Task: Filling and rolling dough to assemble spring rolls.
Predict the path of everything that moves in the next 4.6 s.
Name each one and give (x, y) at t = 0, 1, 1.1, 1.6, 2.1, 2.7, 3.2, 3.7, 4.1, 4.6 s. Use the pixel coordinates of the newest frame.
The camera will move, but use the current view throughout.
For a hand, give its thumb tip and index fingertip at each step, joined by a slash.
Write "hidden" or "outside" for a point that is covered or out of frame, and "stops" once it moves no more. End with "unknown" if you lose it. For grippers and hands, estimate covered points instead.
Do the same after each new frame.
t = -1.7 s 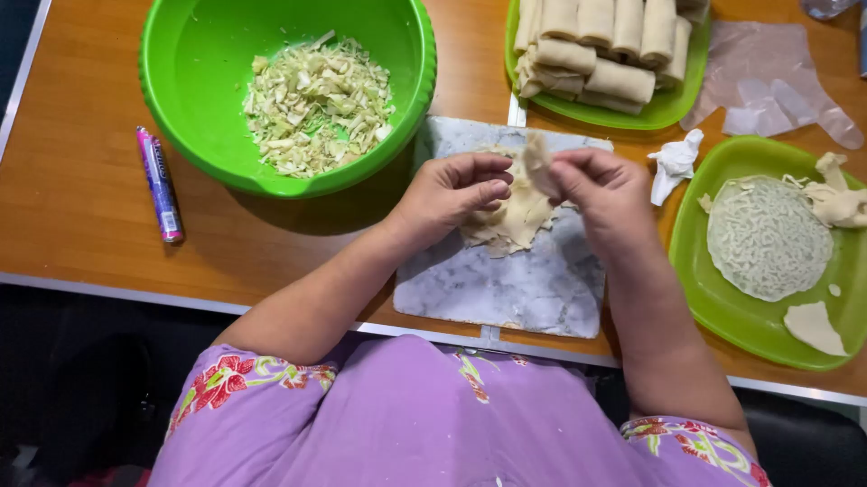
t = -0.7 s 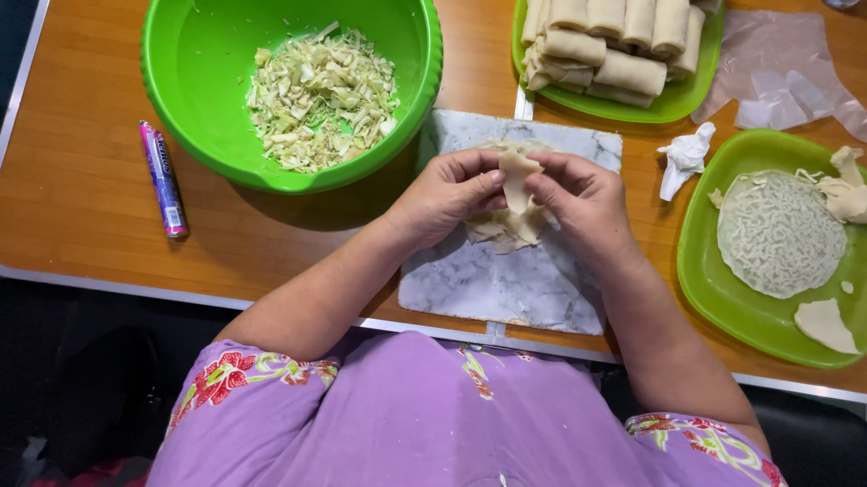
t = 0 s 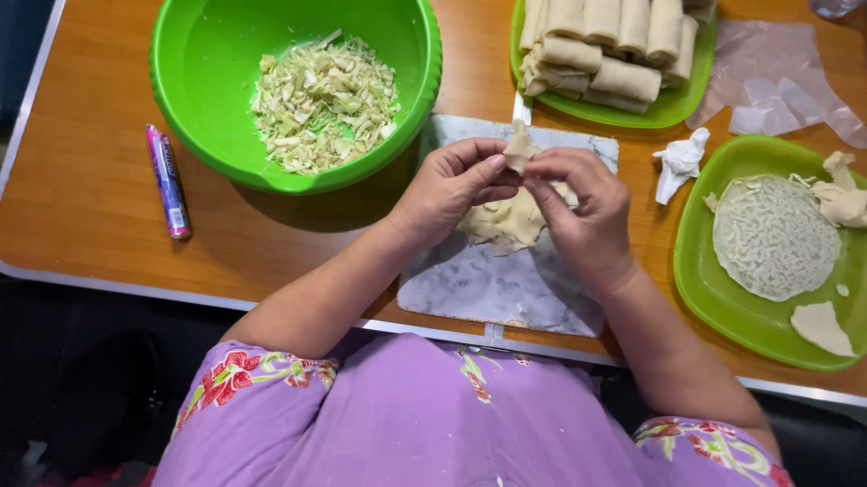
left hand: (496, 160)/(512, 152) (507, 171)/(494, 137) (511, 179)/(504, 153) (501, 165)/(509, 157) (496, 156)/(502, 131) (506, 174)/(504, 137) (511, 182)/(508, 142) (521, 191)/(506, 124) (513, 183)/(505, 126) (507, 181)/(494, 124)
right hand: (527, 181)/(534, 167) (524, 174)/(543, 149) (521, 180)/(538, 150) (526, 183)/(541, 150) (538, 172)/(550, 139) (516, 184)/(539, 165) (531, 179)/(545, 163) (534, 177)/(551, 157) (541, 173)/(550, 144) (506, 198)/(534, 150)

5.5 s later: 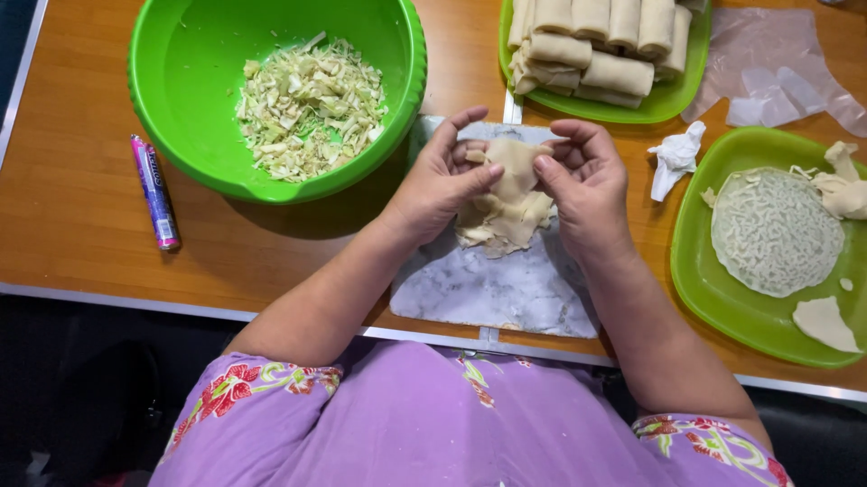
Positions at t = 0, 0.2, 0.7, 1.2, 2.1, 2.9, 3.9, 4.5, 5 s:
torn piece of spring roll wrapper: (509, 168) (502, 158) (500, 177) (494, 176) (488, 177) (502, 168) (511, 187) (525, 193) (528, 194)
left hand: (495, 170)/(484, 111) (491, 159)/(481, 98) (485, 179)/(494, 154) (474, 171)/(476, 153) (467, 174)/(471, 159) (487, 245)/(494, 221) (487, 208)/(508, 195) (485, 207)/(502, 196) (495, 204)/(511, 181)
right hand: (542, 160)/(556, 128) (527, 149)/(541, 118) (515, 161)/(523, 132) (515, 165)/(513, 152) (500, 179)/(496, 169) (516, 242)/(520, 216) (524, 174)/(523, 165) (554, 162)/(550, 158) (564, 174)/(569, 158)

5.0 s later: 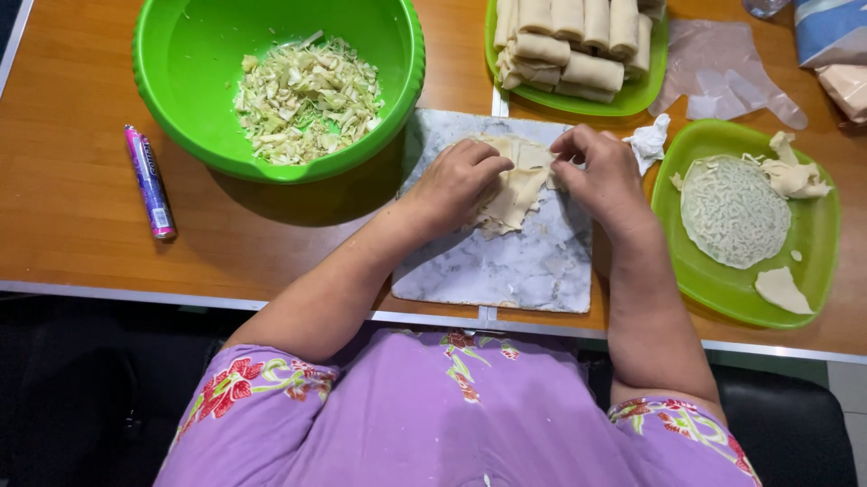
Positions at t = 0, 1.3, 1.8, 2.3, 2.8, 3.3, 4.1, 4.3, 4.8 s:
torn piece of spring roll wrapper: (523, 181) (539, 179) (535, 180) (533, 180) (520, 174) (510, 168) (513, 171) (504, 172) (499, 161)
left hand: (493, 190)/(508, 167) (531, 172)/(528, 164) (529, 171)/(525, 160) (530, 170)/(528, 164) (479, 180)/(500, 166) (486, 192)/(501, 169) (495, 194)/(498, 177) (494, 197)/(496, 178) (474, 152)/(481, 149)
right hand: (555, 164)/(559, 148) (557, 177)/(561, 169) (545, 161)/(557, 155) (539, 167)/(550, 161) (546, 156)/(550, 153) (523, 166)/(524, 147) (535, 156)/(532, 143) (509, 161)/(508, 151) (530, 146)/(527, 134)

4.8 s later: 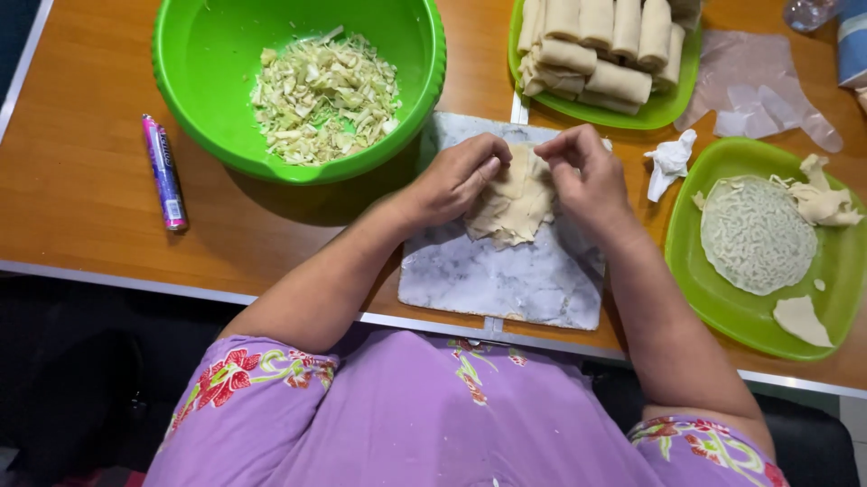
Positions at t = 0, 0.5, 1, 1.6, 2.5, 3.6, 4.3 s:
torn piece of spring roll wrapper: (522, 173) (499, 169) (501, 170) (494, 172) (513, 166) stops
left hand: (497, 163)/(503, 160) (480, 157)/(485, 148) (479, 155)/(481, 142) (487, 177)/(488, 164) (498, 208)/(505, 168) (480, 232)/(478, 218) (487, 216)/(477, 206)
right hand: (554, 158)/(552, 147) (520, 161)/(516, 148) (529, 145)/(528, 135) (499, 187)/(508, 178) (519, 192)/(523, 177) (506, 245)/(516, 233) (500, 249)/(507, 234)

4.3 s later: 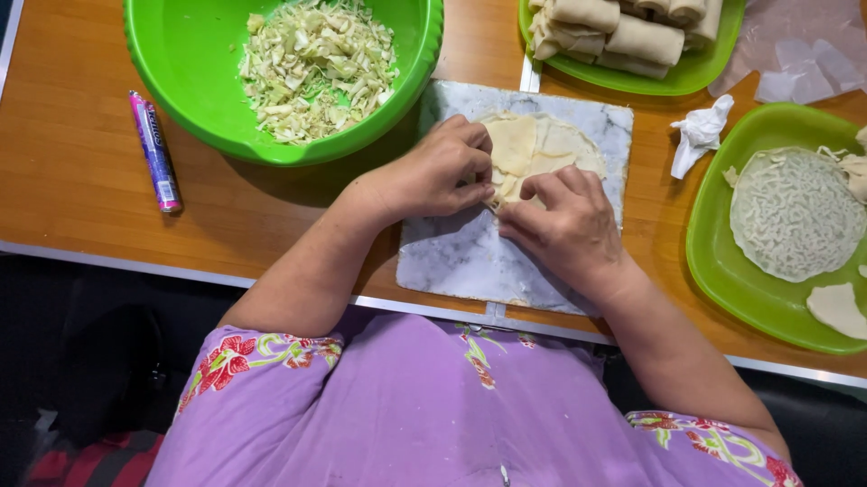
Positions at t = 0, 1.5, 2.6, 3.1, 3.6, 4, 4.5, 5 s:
shredded cabbage filling: (318, 72) (318, 72) (318, 72) (318, 72) (318, 72) (318, 72) (318, 72) (321, 98)
left hand: (488, 197)/(478, 186) (494, 195)/(489, 183) (492, 222)/(496, 201) (491, 225)/(494, 219) (484, 210)/(496, 199) (490, 216)/(498, 199) (490, 159)/(497, 150) (502, 146)/(517, 133)
right hand: (502, 231)/(510, 215) (510, 215)/(509, 206) (519, 231)/(524, 213) (519, 228)/(523, 215) (524, 211)/(533, 203) (525, 220)/(527, 209) (413, 133)/(390, 92) (323, 110)/(262, 28)

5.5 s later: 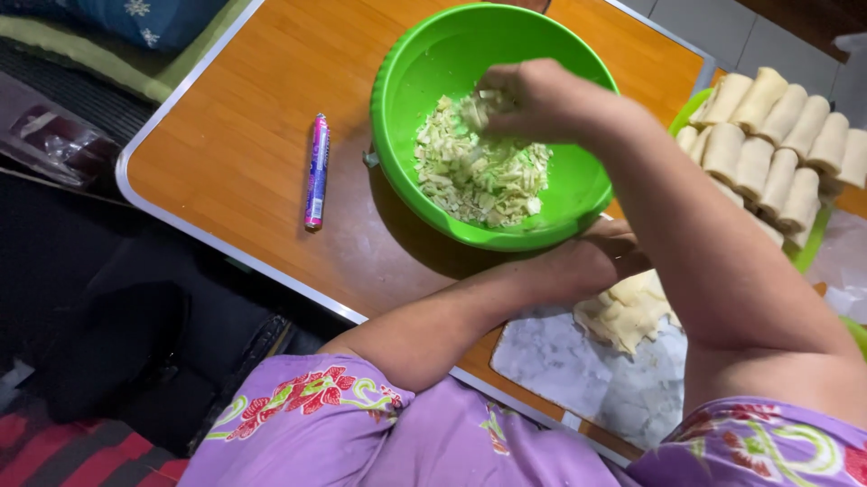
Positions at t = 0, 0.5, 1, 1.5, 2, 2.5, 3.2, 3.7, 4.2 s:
left hand: (648, 260)/(671, 252) (657, 284)/(670, 272) (652, 285)/(668, 266) (645, 301)/(666, 272) (650, 302)/(672, 278) (654, 305)/(677, 279) (654, 301)/(678, 277) (656, 303)/(681, 277) (656, 306)/(685, 280)
right hand: (489, 132)/(479, 91) (524, 205)/(506, 141) (510, 143)/(512, 116) (476, 189)/(437, 156) (503, 138)/(484, 132) (505, 176)/(477, 152) (531, 103)/(499, 79) (522, 145)/(496, 138) (513, 215)/(528, 166)

